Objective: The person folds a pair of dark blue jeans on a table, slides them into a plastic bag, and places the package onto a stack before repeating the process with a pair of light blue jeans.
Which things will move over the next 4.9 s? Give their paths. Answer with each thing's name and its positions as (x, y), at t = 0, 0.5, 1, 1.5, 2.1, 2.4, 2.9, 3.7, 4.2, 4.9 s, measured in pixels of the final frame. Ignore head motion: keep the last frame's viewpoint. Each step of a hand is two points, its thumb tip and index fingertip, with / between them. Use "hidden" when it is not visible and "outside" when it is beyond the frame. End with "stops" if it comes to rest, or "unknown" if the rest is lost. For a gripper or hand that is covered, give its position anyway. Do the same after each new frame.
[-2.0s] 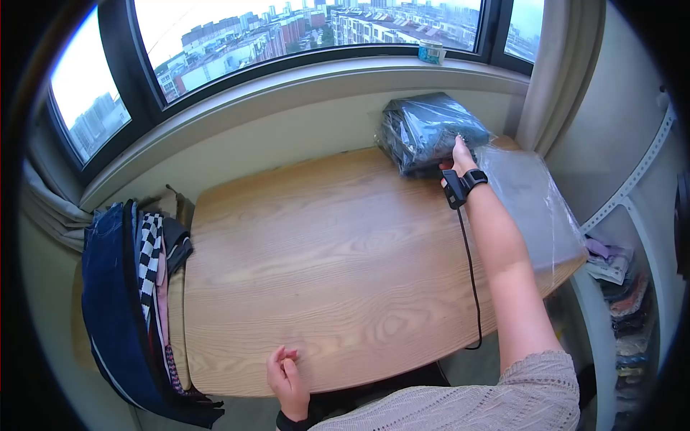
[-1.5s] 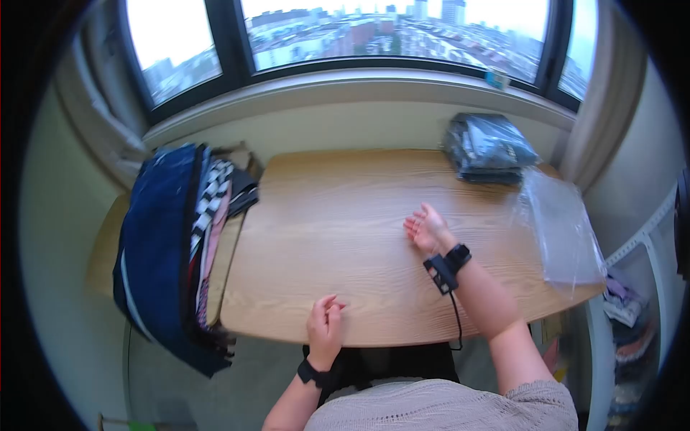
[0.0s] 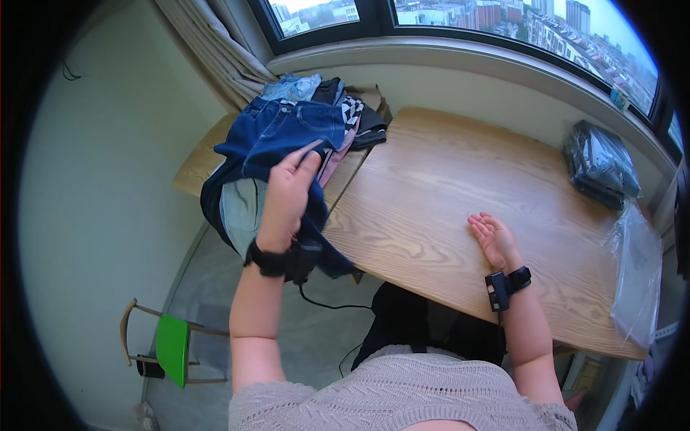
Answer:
dark blue jeans: (286, 151) (314, 230) (324, 225) (336, 238) (301, 364) (272, 339) (221, 285) (165, 258) (159, 288) (196, 297)
left hand: (317, 155)/(323, 147) (383, 278)/(391, 257) (274, 175)/(259, 166) (311, 216)/(302, 210) (233, 408)/(235, 400) (166, 366)/(150, 336) (115, 294)/(116, 283) (59, 284)/(62, 278) (61, 312)/(64, 306) (134, 313)/(144, 314)
right hand: (486, 216)/(479, 214) (388, 248)/(388, 245) (389, 250)/(385, 245) (390, 242)/(392, 236) (380, 284)/(379, 284) (361, 233)/(346, 224) (251, 178)/(247, 180) (94, 171)/(95, 153) (88, 196)/(90, 208) (218, 223)/(217, 226)

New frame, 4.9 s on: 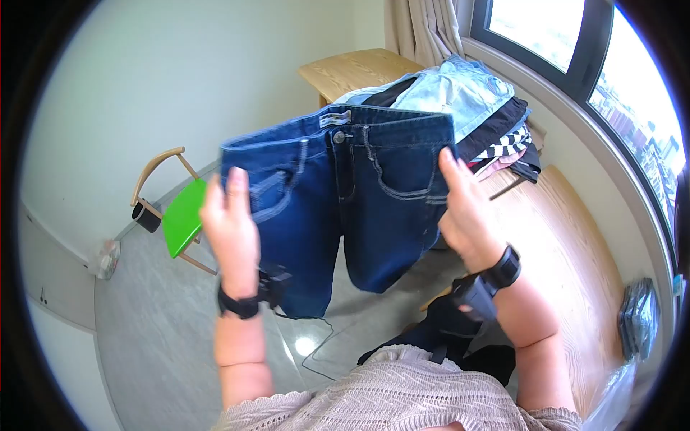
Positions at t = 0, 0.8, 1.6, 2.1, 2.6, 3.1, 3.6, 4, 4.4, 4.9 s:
dark blue jeans: (343, 205) (386, 198) (408, 242) (410, 169) (386, 135) (590, 232) (515, 277) (539, 288) (550, 298) (506, 270)
left hand: (235, 167)/(245, 177) (429, 243)/(410, 189) (372, 221)/(362, 186) (355, 91)/(337, 58) unknown
right hand: (447, 153)/(424, 152) (410, 222)/(400, 202) (471, 197)/(454, 181) (428, 266)/(438, 226) (422, 278)/(420, 267) (615, 372)/(619, 362) (607, 372)/(607, 371) (585, 383)/(580, 390) (594, 392)/(596, 389) (590, 409)/(592, 408)

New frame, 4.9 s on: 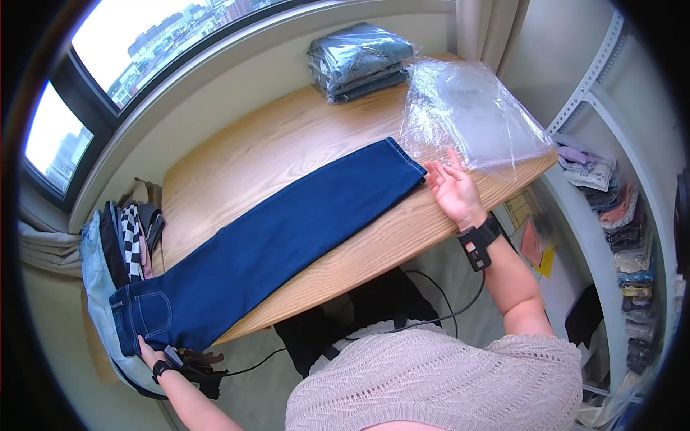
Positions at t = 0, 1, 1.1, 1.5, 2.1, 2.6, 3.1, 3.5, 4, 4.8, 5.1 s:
dark blue jeans: (259, 248) (265, 248) (265, 249) (269, 248) (269, 264) (297, 261) (270, 269) (254, 275) (257, 278) (261, 267) (261, 267)
left hand: (135, 330)/(148, 340) (138, 335)/(146, 339) (138, 335)/(146, 340) (138, 332)/(148, 339) (144, 321)/(157, 314) (217, 330)/(199, 315) (253, 333)/(245, 315) (239, 335)/(236, 322) (231, 341)/(225, 319) (213, 305)/(209, 312) (206, 329)/(196, 325)
right hand: (442, 166)/(447, 152) (511, 161)/(510, 156) (525, 154)/(524, 147) (460, 144)/(457, 143) (458, 127)/(453, 121) (438, 178)/(435, 167) (308, 199)/(314, 190) (270, 263)/(266, 246) (276, 317)/(259, 307) (299, 269)/(309, 269) (299, 267)/(310, 266)

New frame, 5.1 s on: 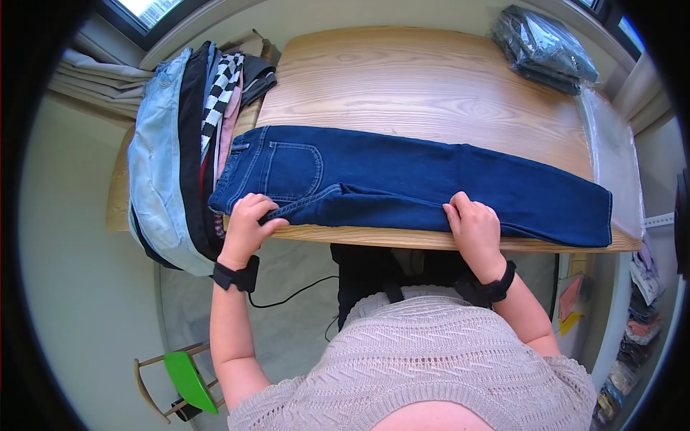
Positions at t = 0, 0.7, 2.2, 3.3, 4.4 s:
dark blue jeans: (404, 183) (403, 189) (397, 184) (399, 191) (428, 191)
left hand: (286, 221)/(274, 211) (271, 207)/(256, 202) (214, 159)/(226, 170) (309, 211)/(301, 218) (351, 239)/(350, 217)
right hand: (445, 206)/(457, 212) (456, 218)/(472, 229) (463, 214)/(479, 227) (465, 214)/(480, 228) (384, 232)/(361, 209)

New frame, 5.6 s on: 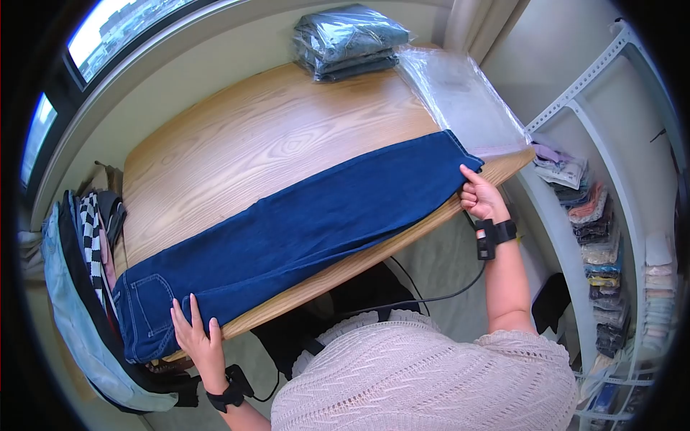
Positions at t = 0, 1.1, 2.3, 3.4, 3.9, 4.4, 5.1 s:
dark blue jeans: (296, 237) (251, 259) (262, 248) (210, 285) (208, 285) stops
right hand: (463, 165)/(471, 180) (335, 250)/(311, 219) (417, 171)/(413, 164) (269, 279)/(237, 264) (262, 276)/(233, 254) (244, 280)/(213, 253) (230, 319)/(211, 280)

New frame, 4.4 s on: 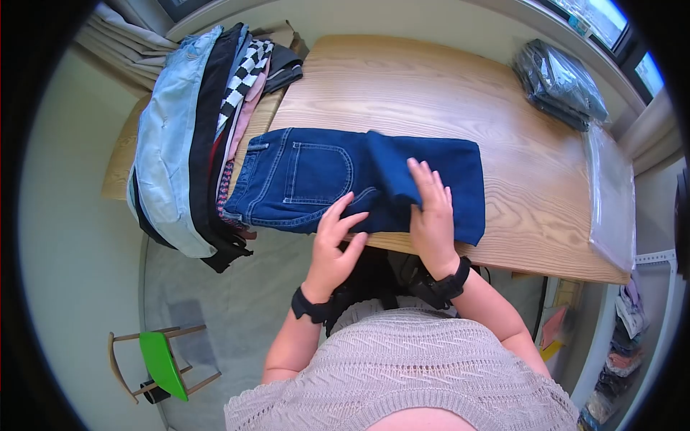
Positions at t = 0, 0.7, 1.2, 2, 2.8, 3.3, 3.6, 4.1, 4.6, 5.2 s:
dark blue jeans: (361, 183) (360, 181) (430, 168) (425, 185) (425, 173) (446, 170) (446, 170) (446, 170) (446, 170) (442, 176)
clear plastic bag: (611, 196) (611, 196) (611, 196) (611, 196) (611, 196) (611, 196) (613, 203) (613, 207) (464, 153) (371, 151)
left hand: (364, 237)/(364, 217) (234, 198)/(237, 190) (450, 197)/(459, 162) (391, 238)/(414, 203) (389, 225)/(422, 201) (408, 230)/(435, 201) (409, 235)/(435, 206) (425, 240)/(440, 200) (405, 199)/(416, 177) (316, 205)/(314, 181)
right hand: (411, 204)/(412, 163) (370, 226)/(383, 182) (378, 230)/(391, 192) (469, 232)/(474, 211) (453, 244)/(451, 205) (593, 217)/(604, 216) (603, 225)/(603, 228) (620, 210)/(618, 208) (471, 250)/(462, 243) (498, 200)/(492, 196)

